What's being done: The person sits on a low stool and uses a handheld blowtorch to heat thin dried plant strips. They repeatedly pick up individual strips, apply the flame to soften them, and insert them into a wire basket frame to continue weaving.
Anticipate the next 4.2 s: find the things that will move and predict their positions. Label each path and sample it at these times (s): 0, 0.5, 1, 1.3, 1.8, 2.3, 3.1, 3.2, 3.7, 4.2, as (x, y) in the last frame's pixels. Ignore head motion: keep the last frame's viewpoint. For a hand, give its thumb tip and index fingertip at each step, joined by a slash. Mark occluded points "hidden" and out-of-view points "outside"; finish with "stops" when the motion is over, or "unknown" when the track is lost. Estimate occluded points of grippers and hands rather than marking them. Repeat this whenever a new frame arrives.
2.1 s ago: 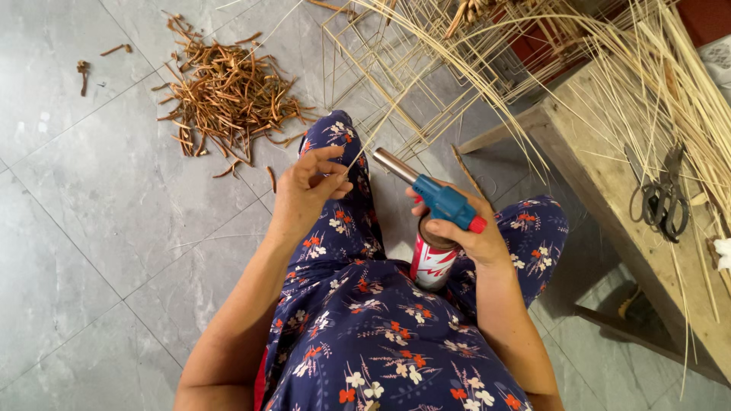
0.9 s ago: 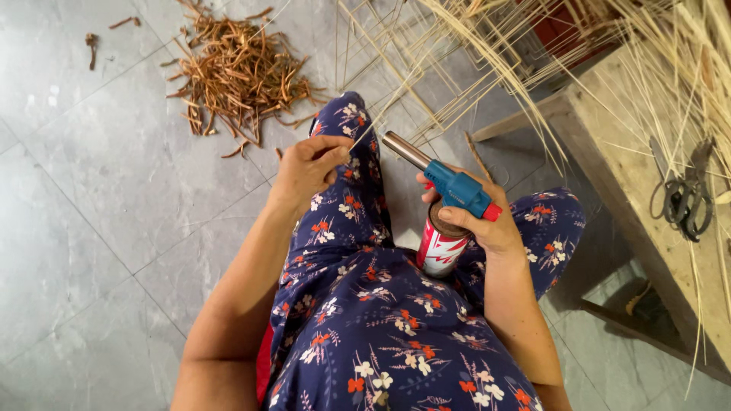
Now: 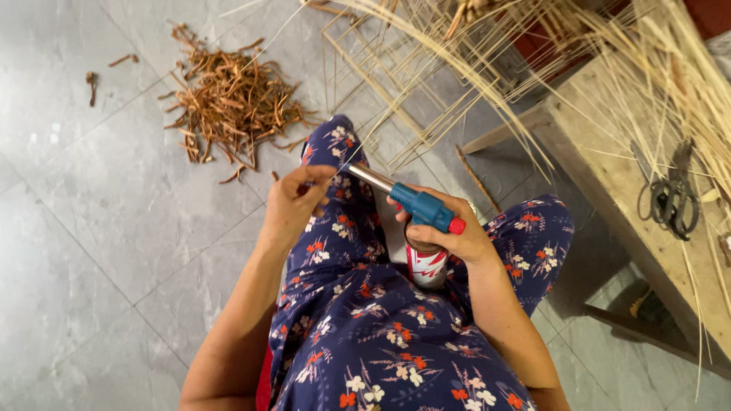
blue blowtorch with red and white gas canister: (425, 232) (441, 216) (488, 186) (501, 183) (513, 185) (514, 193) (523, 196) stops
thin dried plant strip: (368, 138) (368, 147) (390, 137) (386, 144) (376, 135) (455, 98) hidden hidden hidden hidden
left hand: (326, 182)/(332, 174) (296, 205)/(310, 190) (291, 219)/(299, 208) (278, 231)/(284, 221) (265, 208)/(256, 180) (415, 125)/(414, 107) outside outside outside (401, 36)/(398, 37)
right hand: (410, 235)/(401, 193) (437, 203)/(431, 172) (503, 159)/(503, 137) (518, 156)/(519, 134) (532, 157)/(533, 141) (532, 167)/(539, 154) (539, 179)/(538, 151) (542, 181)/(540, 154) (538, 177)/(532, 154) (539, 176)/(538, 148)

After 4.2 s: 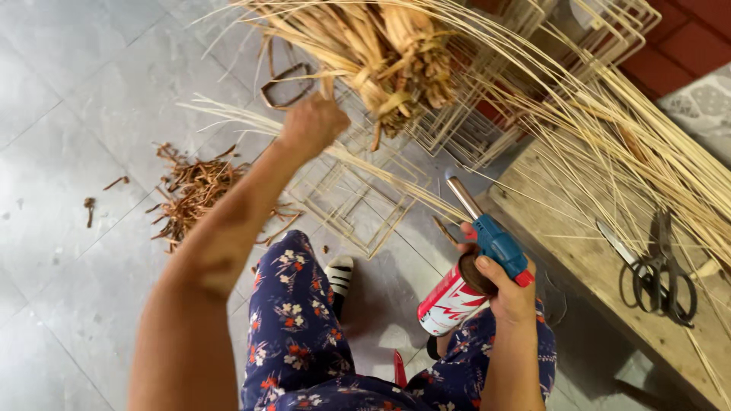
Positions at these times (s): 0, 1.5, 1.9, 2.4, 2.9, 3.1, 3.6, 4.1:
blue blowtorch with red and white gas canister: (473, 277) (465, 284) (467, 281) (466, 280) (472, 299) (472, 319) (451, 318) (477, 301)
thin dried plant strip: hidden (376, 61) outside (362, 167) (375, 191) (383, 196) (391, 210) (391, 218)
left hand: (344, 125)/(342, 125) (322, 87)/(331, 87) (229, 1)/outside (294, 220)/(300, 208) (307, 240)/(311, 230) (305, 245)/(311, 234) (301, 262)/(307, 251) (287, 276)/(292, 264)
right hand: (481, 261)/(481, 227) (483, 264)/(479, 224) (483, 263)/(481, 223) (483, 261)/(478, 225) (489, 284)/(488, 245) (483, 308)/(483, 264) (457, 308)/(454, 262) (489, 285)/(491, 248)

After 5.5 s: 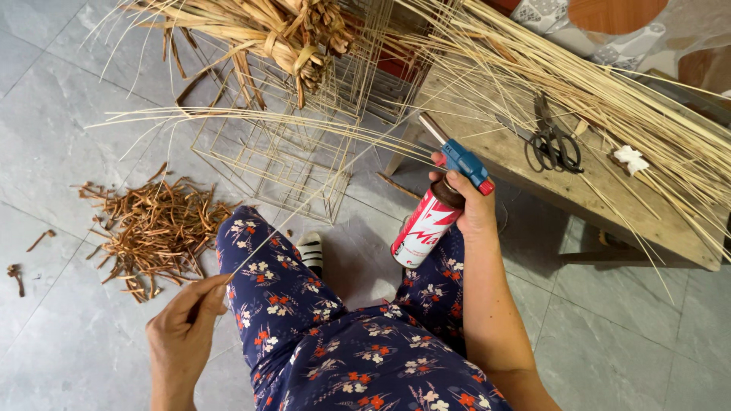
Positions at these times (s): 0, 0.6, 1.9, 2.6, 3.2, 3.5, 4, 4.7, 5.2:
blue blowtorch with red and white gas canister: (442, 200) (453, 193) (401, 227) (398, 223) (434, 221) (431, 237) (456, 206) (471, 191) (435, 234)
thin dried plant strip: (331, 178) (297, 197) (310, 238) (328, 213) (338, 165) (331, 170) (336, 171) (336, 175) (327, 179)
left hand: (220, 289)/(223, 278) (158, 320)/(162, 302) (211, 265)/(221, 258) (258, 253)/(245, 212) (302, 212)/(309, 202) (292, 219)/(301, 210) (292, 225)/(300, 215) (291, 225)/(301, 216) (296, 219)/(305, 211)
right hand: (451, 175)/(449, 154) (465, 165)/(464, 148) (394, 211)/(373, 191) (385, 206)/(376, 172) (434, 205)/(430, 171) (431, 224)/(424, 188) (465, 184)/(462, 153) (486, 166)/(488, 134) (438, 220)/(424, 188)

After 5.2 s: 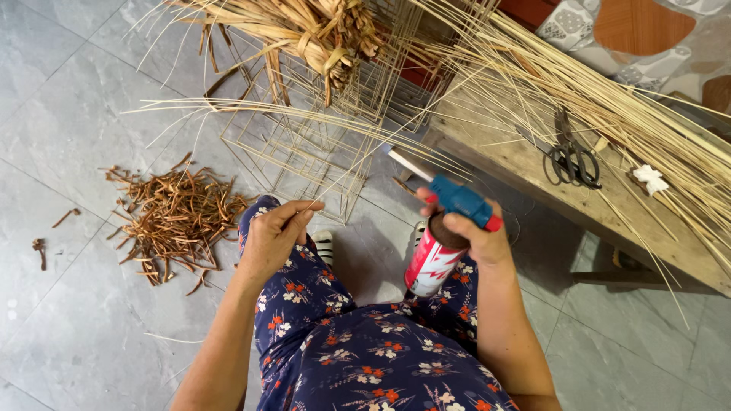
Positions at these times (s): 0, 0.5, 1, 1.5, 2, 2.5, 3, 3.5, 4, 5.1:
blue blowtorch with red and white gas canister: (445, 234) (430, 242) (431, 227) (429, 226) (458, 237) (444, 236) (409, 235) (388, 224) (445, 205) (465, 230)
thin dried plant strip: (343, 176) (338, 174) (376, 198) (361, 186) (247, 57) (278, 131) (319, 186) (339, 227) (328, 223) (352, 192)
left hand: (310, 213)/(319, 206) (319, 200)/(328, 191) (373, 202)/(376, 186) (330, 189)/(348, 177) (230, 93)/(230, 69) (252, 163)/(265, 148) (299, 211)/(308, 199) (316, 250)/(325, 240) (264, 259)/(273, 250) (322, 207)/(330, 200)
right hand: (449, 221)/(437, 189) (432, 229)/(419, 197) (437, 210)/(429, 174) (436, 205)/(429, 175) (472, 216)/(459, 184) (453, 221)/(445, 185) (410, 225)/(396, 189) (392, 205)/(368, 184) (461, 188)/(449, 145) (475, 206)/(475, 180)

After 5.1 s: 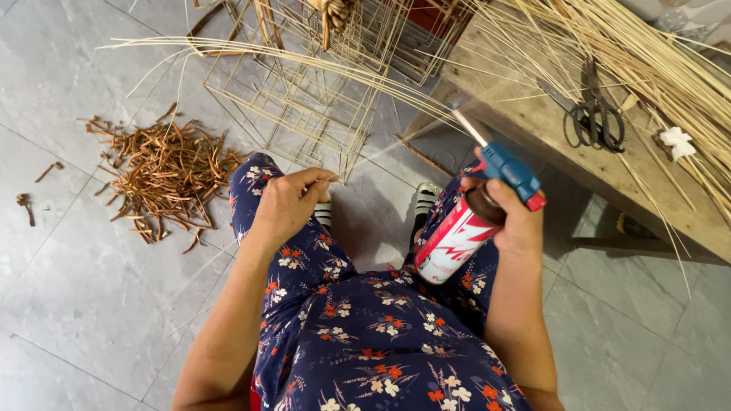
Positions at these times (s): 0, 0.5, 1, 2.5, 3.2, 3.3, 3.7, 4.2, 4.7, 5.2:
blue blowtorch with red and white gas canister: (480, 210) (468, 208) (519, 192) (469, 232) (472, 246) (462, 245) (471, 237) (486, 229) (490, 231) (475, 233)
thin dried plant strip: (360, 166) (373, 205) (313, 170) (304, 186) (369, 162) (368, 158) (354, 162) (354, 163) (392, 166) (376, 159)
left hand: (328, 181)/(336, 174) (328, 217)/(346, 209) (280, 204)/(289, 196) (261, 212)/(261, 195) (349, 181)/(351, 170) (347, 179)/(350, 170) (328, 184)/(333, 178) (313, 193)/(318, 182) (396, 173)/(395, 157) (358, 173)/(367, 169)
right hand: (493, 185)/(494, 156) (482, 192)/(474, 157) (541, 164)/(545, 121) (473, 205)/(471, 175) (472, 228)/(464, 198) (459, 231)/(452, 196) (474, 212)/(470, 183) (494, 199)/(491, 173) (501, 202)/(497, 178) (478, 212)/(472, 183)

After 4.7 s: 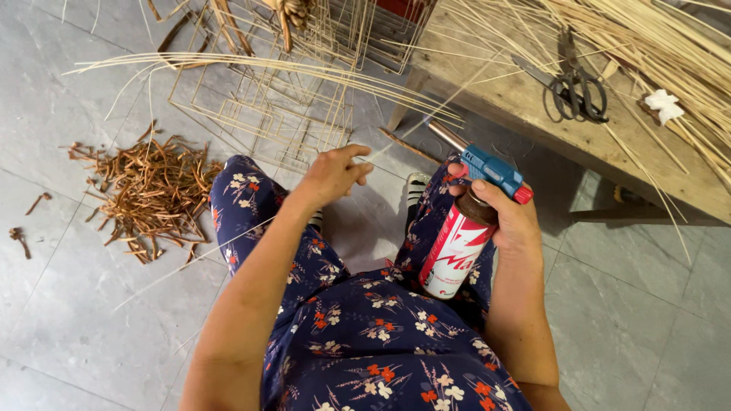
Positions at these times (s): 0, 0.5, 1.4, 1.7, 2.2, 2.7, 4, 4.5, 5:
blue blowtorch with red and white gas canister: (471, 215) (455, 220) (489, 203) (499, 207) (493, 206) (519, 185) (520, 213) (511, 207) (442, 200)
thin dried plant strip: (368, 160) (347, 156) (341, 167) (366, 152) (360, 148) (359, 152) (354, 193) (383, 50) outside
left hand: (371, 167)/(370, 150) (330, 173)/(340, 167) (329, 191)/(331, 168) (379, 154)/(378, 141) (341, 167)/(351, 160) (338, 174)/(346, 166) (349, 212)/(350, 189) unknown
right hand: (477, 185)/(472, 160) (454, 198)/(446, 169) (496, 175)/(492, 144) (507, 179)/(505, 148) (498, 186)/(492, 150) (535, 160)/(535, 123) (531, 187)/(526, 153) (529, 185)/(514, 144) (445, 176)/(429, 155)

